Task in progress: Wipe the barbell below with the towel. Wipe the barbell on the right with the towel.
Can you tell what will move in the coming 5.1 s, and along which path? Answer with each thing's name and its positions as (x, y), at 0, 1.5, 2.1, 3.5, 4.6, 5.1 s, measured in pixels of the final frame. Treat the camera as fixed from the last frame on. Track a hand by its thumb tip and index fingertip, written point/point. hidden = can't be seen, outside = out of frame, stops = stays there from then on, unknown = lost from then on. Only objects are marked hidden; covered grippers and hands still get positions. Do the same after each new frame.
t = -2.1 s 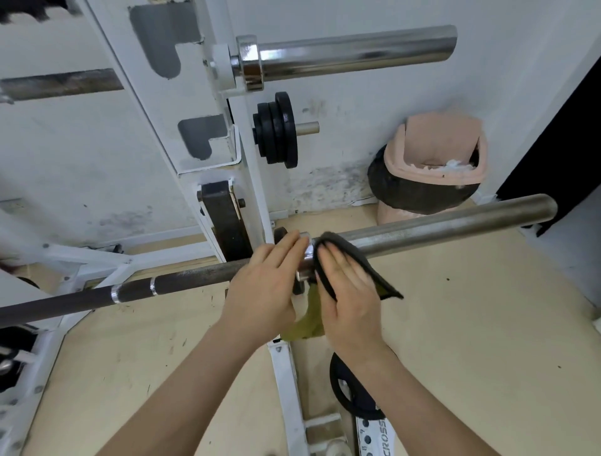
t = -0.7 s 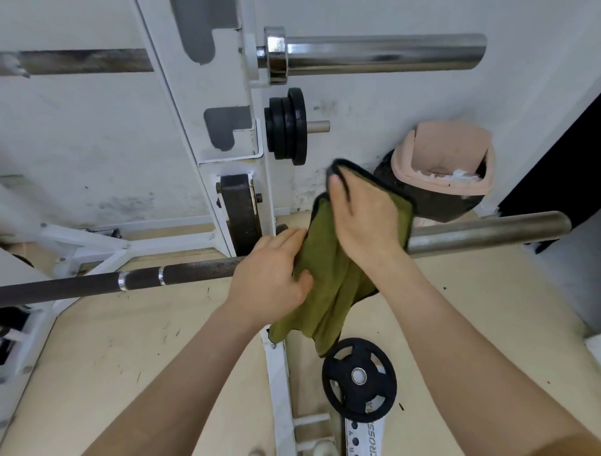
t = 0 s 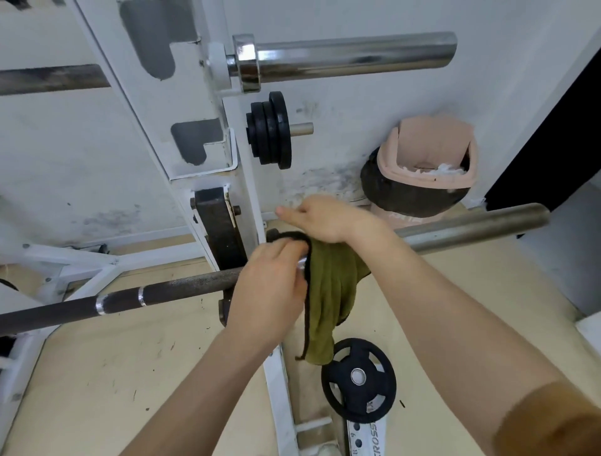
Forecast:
green and grey towel: (331, 287) (398, 283) (498, 262) (179, 365) outside hidden
left hand: (296, 266)/(307, 246) (314, 283)/(294, 245) (390, 265)/(377, 235) (183, 347)/(177, 301) outside unknown
right hand: (275, 204)/(296, 233) (376, 220)/(382, 242) (501, 191)/(498, 211) (217, 283)/(205, 278) outside unknown

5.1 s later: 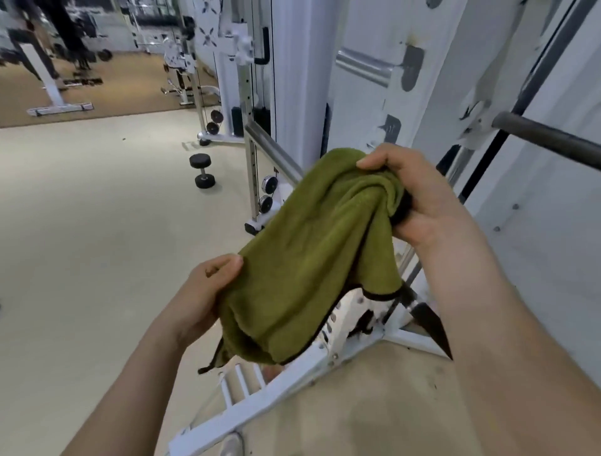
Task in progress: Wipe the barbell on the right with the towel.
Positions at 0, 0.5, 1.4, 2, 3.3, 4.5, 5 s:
green and grey towel: (310, 254) (281, 159) (276, 178) (284, 177) (248, 162) (267, 165) (288, 194)
left hand: (250, 258)/(260, 271) (283, 132)/(295, 112) (278, 144)/(283, 131) (316, 201)/(326, 194) (266, 119)/(269, 132) (269, 172)/(289, 160) (301, 201)/(329, 187)
right hand: (355, 169)/(345, 168) (310, 87)/(319, 91) (323, 177)/(319, 173) (304, 207)/(336, 169) (269, 163)/(279, 159) (304, 221)/(333, 196) (313, 212)/(326, 204)

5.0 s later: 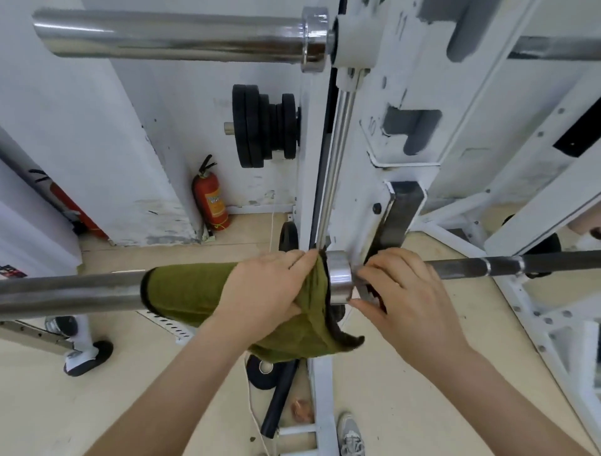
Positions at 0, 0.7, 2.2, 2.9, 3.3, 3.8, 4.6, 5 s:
green and grey towel: (272, 315) (322, 287) (270, 263) (324, 259) (336, 221) outside (551, 199) (460, 344)
left hand: (301, 301)/(312, 250) (338, 247)/(335, 262) (259, 204)/(257, 258) (378, 278)/(349, 261) (368, 204)/(365, 215) unknown
right hand: (355, 299)/(362, 275) (359, 303)/(363, 283) (363, 289)/(351, 256) (406, 295)/(397, 269) (370, 313)/(371, 238) outside outside (416, 282)/(421, 255)

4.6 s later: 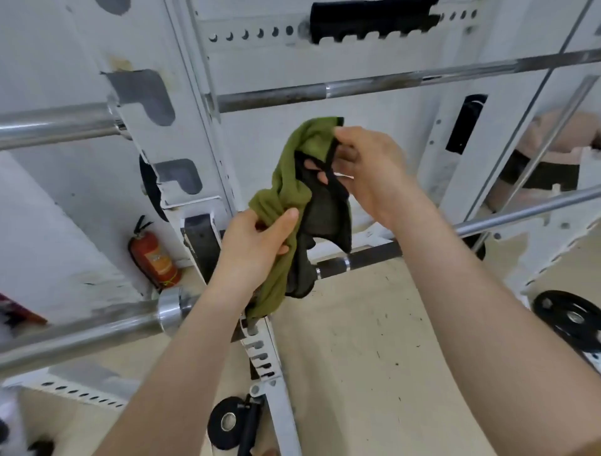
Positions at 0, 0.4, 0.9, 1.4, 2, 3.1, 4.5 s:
green and grey towel: (296, 207) (302, 345) (272, 294) (274, 305) (295, 319) (282, 295) (405, 259)
left hand: (293, 210)/(295, 216) (219, 300)/(232, 293) (249, 276)/(251, 279) (238, 281)/(242, 263) (210, 284)/(210, 295) (176, 271)/(187, 277) (297, 281)/(288, 285)
right hand: (332, 141)/(319, 154) (252, 297)/(266, 272) (267, 216)/(273, 235) (292, 270)/(285, 269) (244, 294)/(249, 288) (249, 299)/(249, 285) (346, 264)/(346, 260)

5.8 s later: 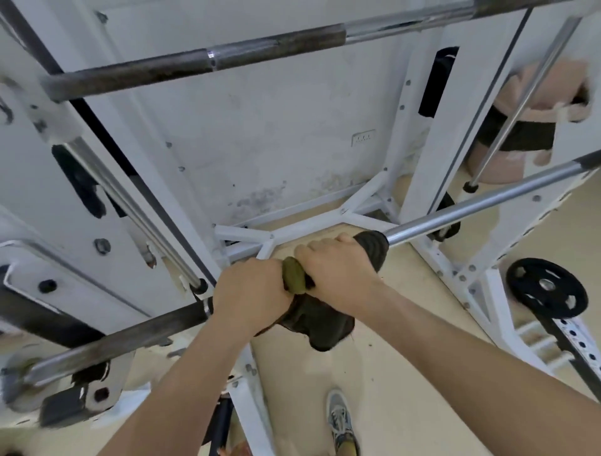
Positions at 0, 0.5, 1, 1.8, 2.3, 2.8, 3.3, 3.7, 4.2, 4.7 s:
green and grey towel: (329, 296) (310, 292) (309, 280) (315, 280) (311, 280) (320, 286) (175, 338) (248, 320) (266, 313) (219, 322)
left hand: (286, 279)/(278, 286) (215, 304)/(209, 313) (223, 308)/(231, 260) (357, 272)/(359, 263) (321, 268)/(306, 255) (317, 271)/(305, 267) (187, 321)/(168, 325) (233, 298)/(210, 301) (288, 288)/(267, 287) (255, 290)/(239, 294)
right hand: (316, 281)/(315, 271) (239, 303)/(234, 286) (241, 298)/(237, 277) (359, 186)/(352, 214) (354, 211)/(370, 234) (334, 214)/(350, 234) (241, 273)/(280, 284) (260, 273)/(258, 266) (266, 245)/(282, 261) (379, 219)/(390, 231)

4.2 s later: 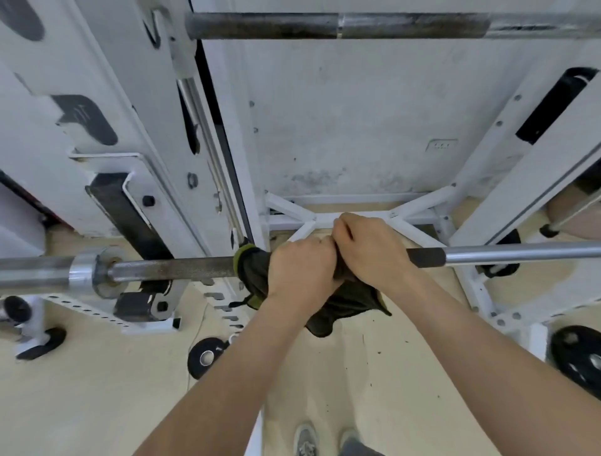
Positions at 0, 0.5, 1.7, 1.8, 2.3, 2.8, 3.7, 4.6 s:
green and grey towel: (315, 287) (272, 280) (579, 283) (569, 288) (485, 284) (485, 283) outside outside
left hand: (342, 271)/(323, 264) (311, 262)/(295, 261) (580, 282)/(555, 241) (529, 271)/(510, 240) (426, 230)/(409, 267) (453, 219)/(428, 246) outside outside
right hand: (336, 224)/(347, 244) (456, 234)/(464, 249) (583, 210)/(557, 198) (560, 253)/(547, 236) (467, 255)/(486, 252) (466, 255)/(483, 250) outside outside

